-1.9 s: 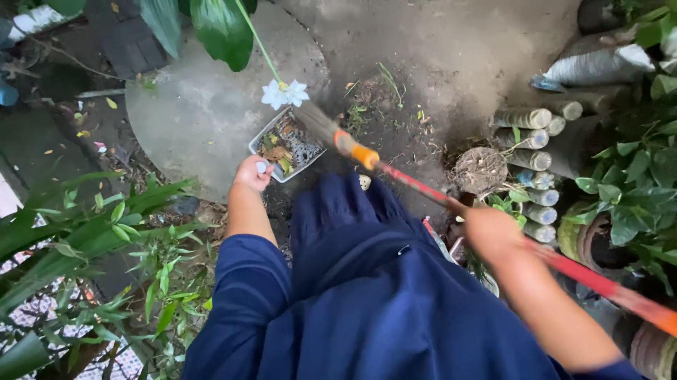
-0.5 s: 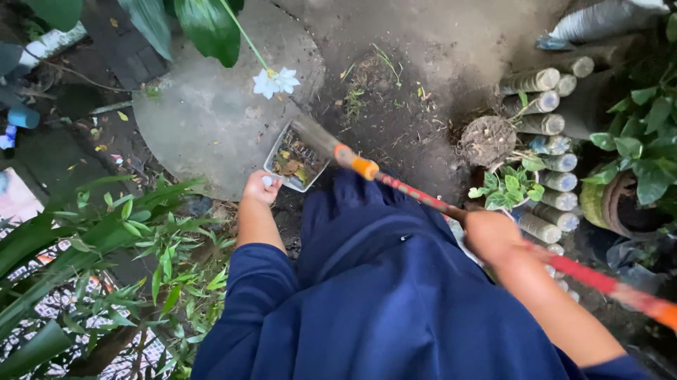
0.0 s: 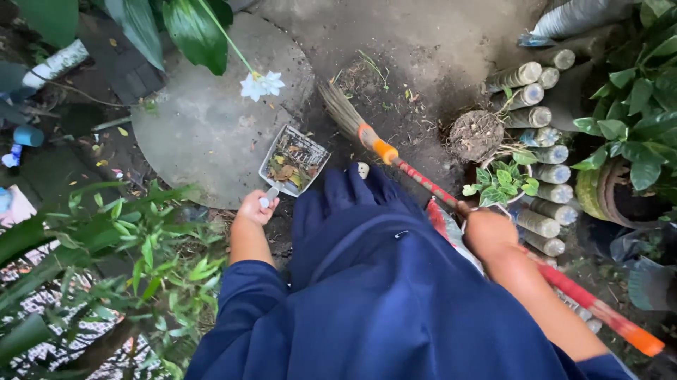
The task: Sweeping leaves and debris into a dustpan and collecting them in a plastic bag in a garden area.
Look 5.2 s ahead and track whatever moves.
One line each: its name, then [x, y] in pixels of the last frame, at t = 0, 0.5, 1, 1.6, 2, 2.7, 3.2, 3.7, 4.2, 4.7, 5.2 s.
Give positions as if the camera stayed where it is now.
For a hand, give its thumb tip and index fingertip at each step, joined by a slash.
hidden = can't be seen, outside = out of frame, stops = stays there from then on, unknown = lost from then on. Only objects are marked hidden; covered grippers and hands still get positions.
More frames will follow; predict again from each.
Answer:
stick broom with red and orange handle: [386, 153] [413, 187] [457, 196] [410, 242] [433, 312] outside outside outside outside stops
white long-handled dustpan: [294, 161] [317, 193] [361, 226] [365, 222] [378, 223] [456, 314] outside outside outside outside [505, 316]
pile of dry leaves and debris: [289, 171] [304, 187] [341, 210] [343, 207] [349, 202] [392, 236] [464, 288] [489, 343] outside [504, 355] [493, 317]
red-trimmed plastic bag of leaves: [446, 226] [446, 226] [446, 226] [446, 226] [446, 226] [446, 226] [446, 226] [446, 226] [446, 226] [446, 226] [425, 244]
left hand: [265, 191]/[274, 193] [295, 216]/[302, 215] [309, 267]/[323, 263] [334, 238]/[340, 240] [332, 237]/[336, 241] [391, 334]/[395, 329] outside outside outside [419, 366]/[416, 361] [414, 275]/[412, 267]
right hand: [467, 221]/[455, 208] [525, 328]/[517, 302] [536, 341]/[536, 322] [488, 375]/[483, 354] outside outside outside outside outside outside outside

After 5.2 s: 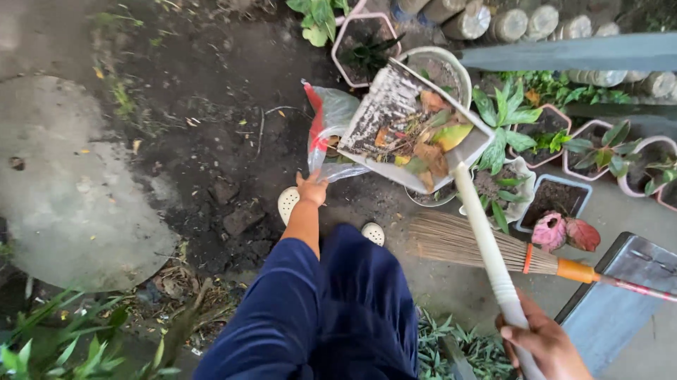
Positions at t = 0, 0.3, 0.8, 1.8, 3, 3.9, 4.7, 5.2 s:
white long-handled dustpan: [415, 129] [412, 102] [362, 93] [462, 72] [456, 107] [207, 95] [277, 76] [565, 134]
pile of dry leaves and debris: [426, 140] [422, 115] [370, 104] [365, 142] stops
red-trimmed plastic bag of leaves: [330, 132] [330, 116] [347, 141] [351, 136] stops
left hand: [327, 176]/[322, 170] [325, 149]/[324, 136] [325, 141]/[314, 119] [317, 150]/[304, 144] [328, 202]/[321, 196] [147, 285]/[145, 278] [235, 243]/[228, 202] [407, 210]/[422, 172]
right hand: [502, 329]/[496, 292] [490, 299]/[493, 257] [461, 265]/[477, 214] [501, 316]/[533, 271] [522, 345]/[550, 304] [357, 194]/[338, 200] [419, 180]/[385, 185] [580, 359]/[551, 356]

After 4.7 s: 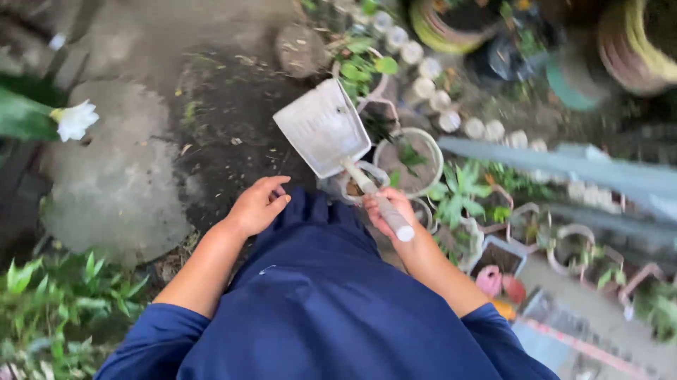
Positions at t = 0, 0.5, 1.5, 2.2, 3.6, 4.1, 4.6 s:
white long-handled dustpan: [323, 129] [456, 186] [386, 328] [384, 291] hidden hidden hidden
left hand: [287, 200]/[287, 180] [372, 202]/[383, 187] [374, 243]/[386, 232] [272, 195]/[277, 178] outside outside outside
right hand: [382, 195]/[365, 195] [453, 309]/[440, 309] [380, 364]/[375, 357] [425, 370]/[419, 370] [387, 81]/[391, 80] [358, 15]/[359, 14] outside

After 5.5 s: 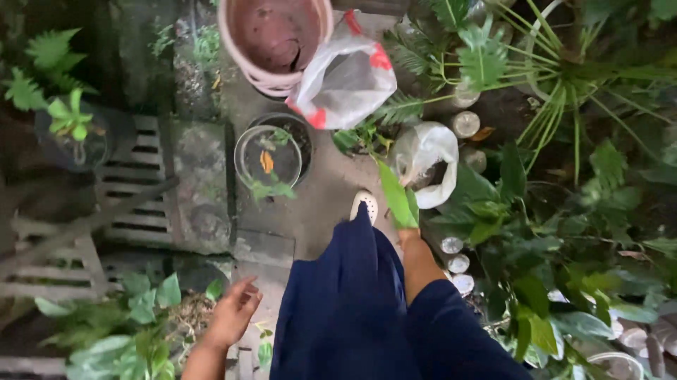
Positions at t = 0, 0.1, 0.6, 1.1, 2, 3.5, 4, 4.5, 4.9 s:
empty clear plastic bag with red trim: [344, 82] [344, 82] [350, 79] [362, 157] outside outside outside outside outside
metal garden trowel: hidden hidden [427, 218] [434, 323] outside outside outside outside outside
left hand: [259, 299]/[255, 280] [265, 269]/[261, 251] [319, 127]/[314, 102] [338, 209]/[367, 202] outside outside outside outside outside
right hand: [397, 221]/[398, 221] [398, 215]/[401, 215] [415, 233]/[428, 233] [385, 345]/[391, 350] outside outside outside outside outside

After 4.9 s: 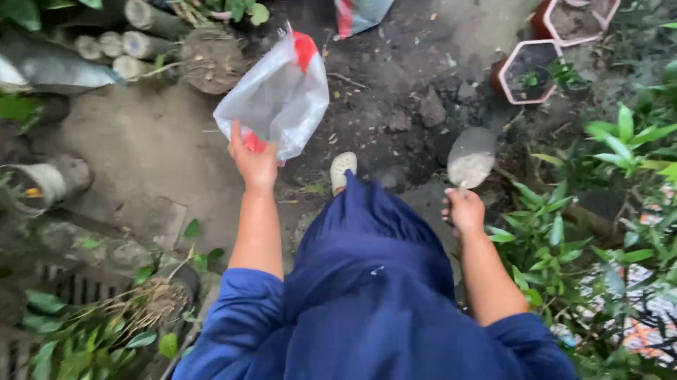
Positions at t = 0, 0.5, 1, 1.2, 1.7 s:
empty clear plastic bag with red trim: [275, 97] [350, 143] [359, 118] [346, 103] [359, 111]
metal garden trowel: [471, 164] [454, 156] [457, 132] [452, 129] [457, 123]
left hand: [270, 146]/[237, 123] [351, 170]/[328, 150] [361, 143]/[342, 129] [356, 139]/[341, 126] [365, 143]/[346, 128]
right hand: [447, 191]/[447, 195] [444, 175]/[451, 177] [447, 155]/[454, 155] [447, 149]/[452, 149] [461, 144]/[467, 142]

